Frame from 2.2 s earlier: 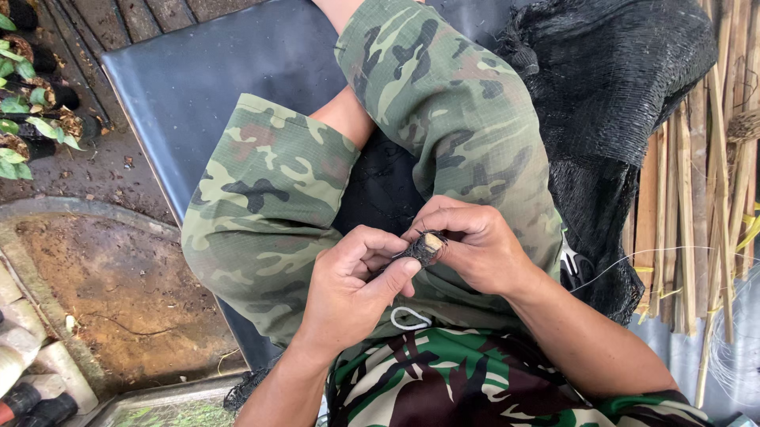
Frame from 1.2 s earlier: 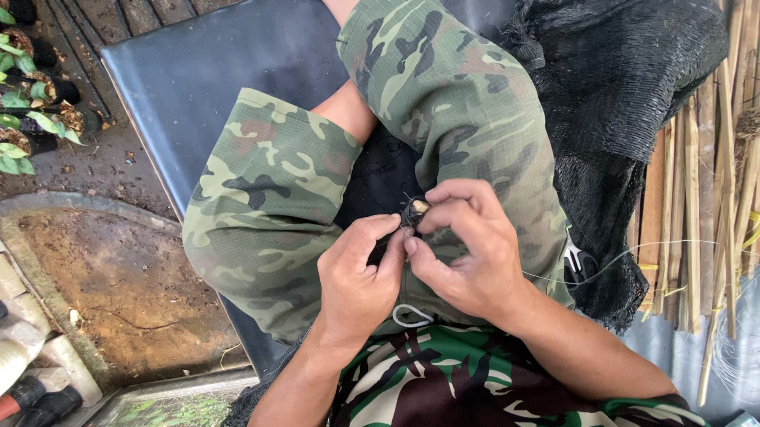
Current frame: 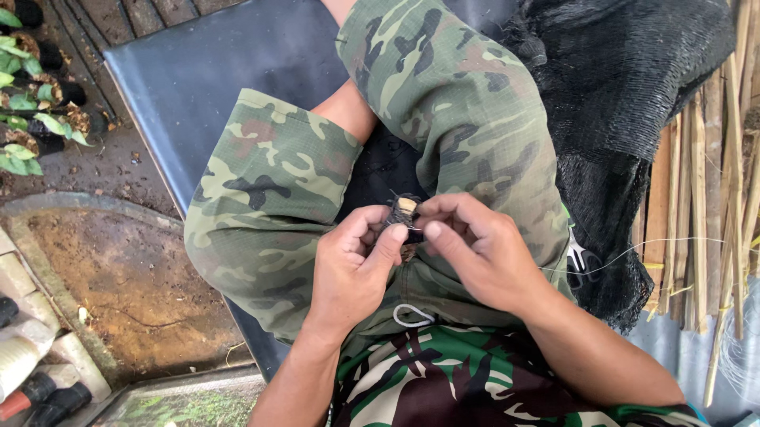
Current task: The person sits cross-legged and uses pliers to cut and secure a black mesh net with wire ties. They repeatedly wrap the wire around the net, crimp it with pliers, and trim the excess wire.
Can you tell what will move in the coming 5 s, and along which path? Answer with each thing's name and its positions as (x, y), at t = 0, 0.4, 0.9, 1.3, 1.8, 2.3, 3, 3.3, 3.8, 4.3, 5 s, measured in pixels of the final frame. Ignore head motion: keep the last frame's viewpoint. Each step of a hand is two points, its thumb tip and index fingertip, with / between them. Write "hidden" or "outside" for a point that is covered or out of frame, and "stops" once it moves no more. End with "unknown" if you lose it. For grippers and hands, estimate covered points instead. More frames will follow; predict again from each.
bamboo stick wrapped in black mesh: (401, 223) (402, 222) (391, 228) (378, 221) (404, 207) (409, 205) (403, 213) stops
green and black cutting pliers: hidden hidden (559, 203) (559, 203) (596, 201) (640, 199) (445, 262) (437, 255) (435, 252) stops
long thin silver wire: (591, 270) (587, 270) (589, 262) (630, 257) (509, 243) (553, 259) (556, 262) stops
left hand: (402, 230)/(400, 221) (402, 228)/(402, 219) (392, 234)/(396, 235) (383, 226)/(388, 223) (408, 214)/(410, 221) (414, 212)/(415, 218) (407, 216)/(400, 209) (408, 214)/(401, 205) (406, 214)/(397, 203) stops
right hand: (431, 228)/(423, 214) (420, 231)/(417, 231) (424, 236)/(419, 232) (455, 243)/(449, 235) (533, 183)/(532, 171) (639, 233)/(632, 197) (443, 278)/(433, 259) (432, 273)/(428, 255) (426, 267)/(428, 247) (425, 267)/(421, 254) (426, 265)/(422, 248)

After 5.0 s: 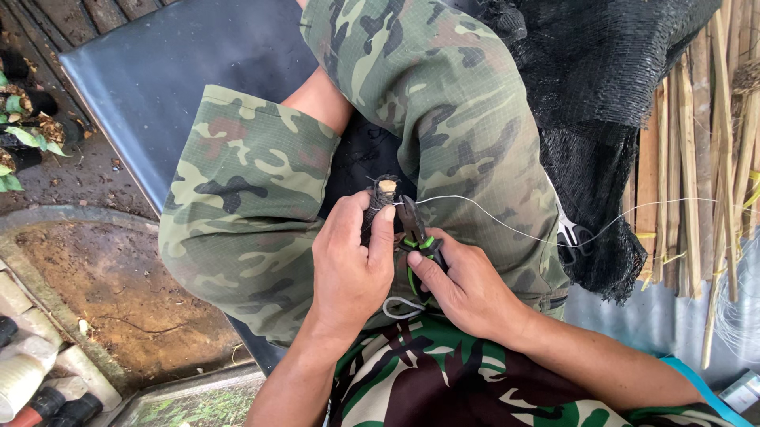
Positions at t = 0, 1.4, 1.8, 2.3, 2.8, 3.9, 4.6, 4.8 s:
bamboo stick wrapped in black mesh: (381, 202) (383, 207) (362, 202) (337, 273) (324, 285) (323, 234) (328, 246) (328, 242)
green and black cutting pliers: (418, 241) (418, 238) (426, 224) (409, 230) (385, 230) (375, 255) (387, 258) (390, 269)
left hand: (386, 209)/(373, 200) (389, 213)/(377, 201) (372, 206)/(365, 203) (349, 208)/(354, 213) (339, 213)/(343, 221) (330, 234)/(319, 236) (336, 246)/(332, 250) (339, 248)/(340, 251)
right hand: (413, 258)/(409, 240) (399, 258)/(394, 251) (407, 237)/(406, 254) (398, 236)/(405, 202) (381, 234)/(394, 205) (387, 274)/(385, 231) (406, 279)/(392, 244) (406, 300)/(396, 258)

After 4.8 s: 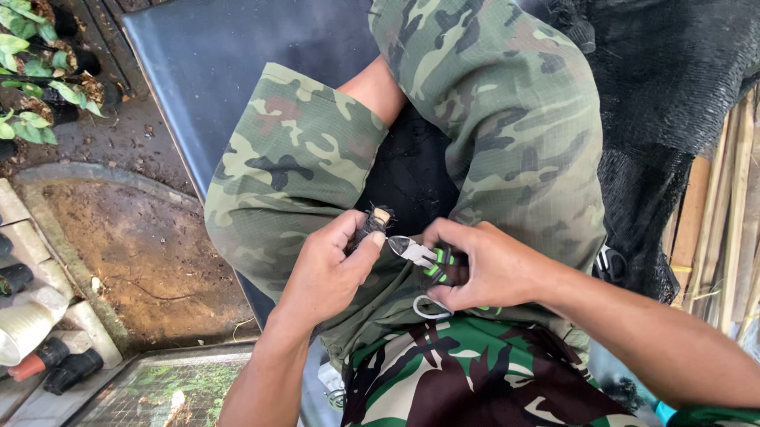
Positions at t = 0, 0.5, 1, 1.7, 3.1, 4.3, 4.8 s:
bamboo stick wrapped in black mesh: (370, 230) (372, 227) (373, 229) (377, 237) (384, 246) (388, 250) (394, 255)
green and black cutting pliers: (437, 263) (430, 261) (434, 264) (437, 267) (448, 269) (450, 280) (452, 291)
left hand: (381, 237)/(380, 240) (380, 233)/(376, 240) (382, 235)/(380, 236) (384, 242)/(378, 242) (391, 261)/(395, 249) (394, 262)/(398, 249) (400, 271)/(402, 258)
right hand: (439, 298)/(432, 256) (439, 275)/(415, 242) (437, 301)/(434, 250) (452, 289)/(436, 272) (469, 286)/(439, 268) (467, 304)/(438, 257) (449, 332)/(454, 323)

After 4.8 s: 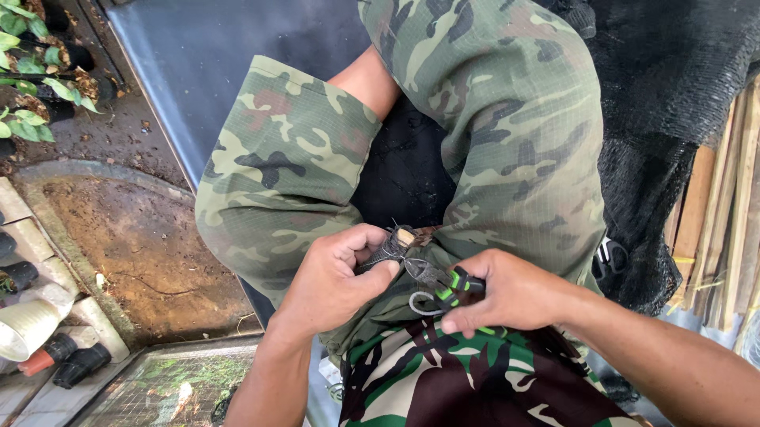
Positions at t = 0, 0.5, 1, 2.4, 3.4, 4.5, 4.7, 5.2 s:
bamboo stick wrapped in black mesh: (391, 250) (390, 238) (388, 237) (374, 233) (362, 288) stops
green and black cutting pliers: (451, 286) (443, 283) (440, 276) (421, 256) (422, 234) (425, 234) (427, 228) (420, 241)
left hand: (396, 267)/(399, 253) (399, 253)/(403, 237) (397, 249)/(395, 236) (389, 238)/(379, 226) (373, 235)/(379, 224) (377, 239)/(382, 228) (382, 241)/(385, 233) (377, 237)/(378, 231)
right hand: (448, 328)/(453, 318) (446, 314)/(424, 282) (446, 299)/(421, 294) (419, 276)/(411, 267) (422, 253)/(431, 193) (423, 246)/(428, 196) (427, 242)/(432, 189) (410, 253)/(414, 222)

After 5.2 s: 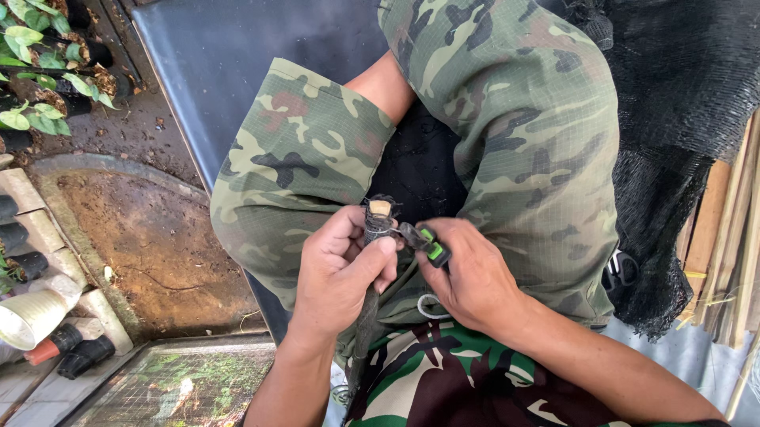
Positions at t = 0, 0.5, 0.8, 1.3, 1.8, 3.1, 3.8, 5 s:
bamboo stick wrapped in black mesh: (370, 294) (377, 240) (384, 248) (382, 248) (399, 256) (383, 228) (351, 259) hidden
green and black cutting pliers: (429, 244) (443, 272) (450, 291) (448, 271) (452, 235) (446, 215) (399, 221) (374, 195)
left hand: (387, 240)/(388, 233) (383, 256)/(382, 240) (388, 265)/(392, 246) (391, 265)/(393, 235) (390, 265)/(403, 252) (390, 240)/(396, 212) (373, 232)/(378, 205) unknown
right hand: (419, 257)/(423, 226) (437, 318)/(443, 301) (458, 339)/(449, 331) (432, 300)/(430, 292) (419, 267)/(419, 235) (430, 240)/(423, 231) (423, 248)/(409, 186) (379, 208)/(385, 174)

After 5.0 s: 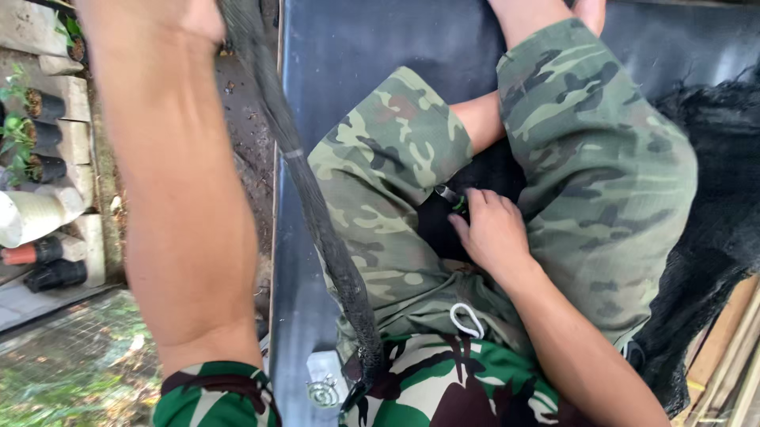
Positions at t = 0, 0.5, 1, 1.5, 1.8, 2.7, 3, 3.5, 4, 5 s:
bamboo stick wrapped in black mesh: hidden (343, 87) (357, 92) (377, 75) (365, 80) (358, 89) (393, 78) (407, 84) (547, 137) (670, 146)
green and black cutting pliers: (458, 203) (479, 199) stops
right hand: (453, 217)/(470, 189) (411, 218)/(395, 230) (453, 229)/(437, 214) (466, 222)/(450, 219) (443, 241)/(473, 216) (445, 235)/(444, 214) (458, 222)/(464, 207) (452, 228)/(469, 217) (523, 169)/(502, 169) (639, 148)/(585, 197)

